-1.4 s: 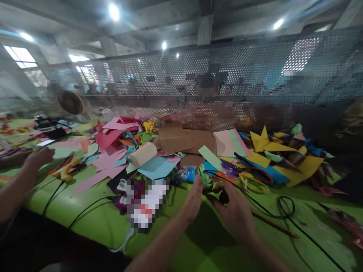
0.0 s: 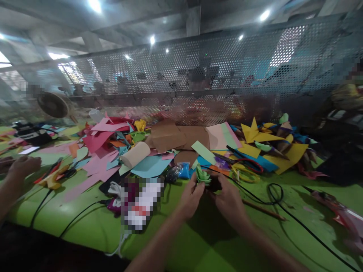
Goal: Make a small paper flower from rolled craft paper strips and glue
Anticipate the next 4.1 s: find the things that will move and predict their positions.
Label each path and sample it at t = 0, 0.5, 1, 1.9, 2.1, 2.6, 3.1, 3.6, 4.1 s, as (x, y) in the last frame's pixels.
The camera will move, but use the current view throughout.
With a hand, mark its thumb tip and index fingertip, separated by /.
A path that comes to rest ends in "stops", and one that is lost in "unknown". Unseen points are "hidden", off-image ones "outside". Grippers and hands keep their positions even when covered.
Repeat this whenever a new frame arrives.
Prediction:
left hand: (207, 180)/(209, 171) (205, 180)/(205, 170) (205, 183)/(206, 172) (208, 183)/(208, 173) (206, 181)/(207, 173) (204, 181)/(207, 171) (204, 178)/(207, 173) (199, 178)/(197, 168) (201, 177)/(200, 168)
right hand: (208, 187)/(207, 179) (209, 187)/(208, 174) (210, 184)/(206, 183) (211, 185)/(209, 187) (210, 184)/(207, 186) (212, 184)/(207, 186) (213, 184)/(206, 184) (214, 183)/(211, 186) (214, 185)/(208, 183)

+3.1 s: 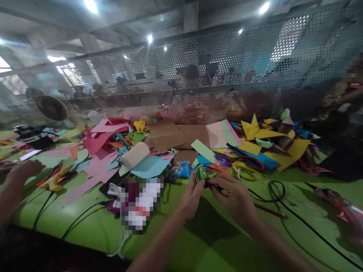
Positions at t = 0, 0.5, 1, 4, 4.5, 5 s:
pink hot glue gun: (341, 206) (341, 206) (341, 206) (297, 183) (243, 190) (237, 190)
left hand: (203, 178)/(206, 172) (199, 177)/(196, 167) (200, 176)/(199, 167) (199, 177)/(202, 172) stops
right hand: (212, 183)/(205, 184) (213, 182)/(210, 185) (213, 184)/(207, 183) (285, 195)/(280, 197) (239, 197)/(240, 203) (233, 195)/(233, 199)

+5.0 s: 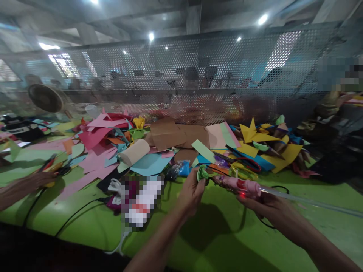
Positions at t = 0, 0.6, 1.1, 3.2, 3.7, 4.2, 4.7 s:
pink hot glue gun: (242, 187) (242, 189) (240, 189) (354, 219) (342, 215) stops
left hand: (204, 178)/(206, 171) (203, 178)/(206, 170) (205, 178)/(207, 171) (202, 176)/(204, 171) (207, 178)/(210, 173) (207, 178)/(211, 177) (207, 177)/(209, 174)
right hand: (236, 193)/(236, 197) (237, 200)/(227, 184) (236, 199)/(228, 186) (310, 204)/(306, 198) (217, 182)/(211, 184) stops

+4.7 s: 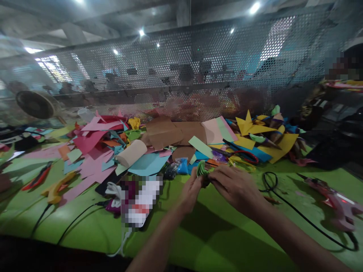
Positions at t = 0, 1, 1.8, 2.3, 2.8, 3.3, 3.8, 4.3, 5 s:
right hand: (213, 178)/(210, 180) (215, 179)/(211, 183) (215, 179)/(210, 180) (217, 180)/(212, 180) (214, 181)/(209, 184) (215, 182)/(211, 184) (214, 181)/(212, 185) (214, 182)/(212, 185) (219, 183)/(218, 184)

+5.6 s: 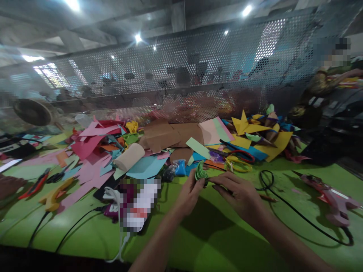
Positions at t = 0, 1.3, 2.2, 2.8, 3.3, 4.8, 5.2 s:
right hand: (216, 184)/(209, 182) (213, 187)/(208, 187) (296, 193)/(292, 187) (219, 193)/(210, 182) (216, 193)/(208, 184) (284, 196)/(279, 188) (214, 182)/(206, 184)

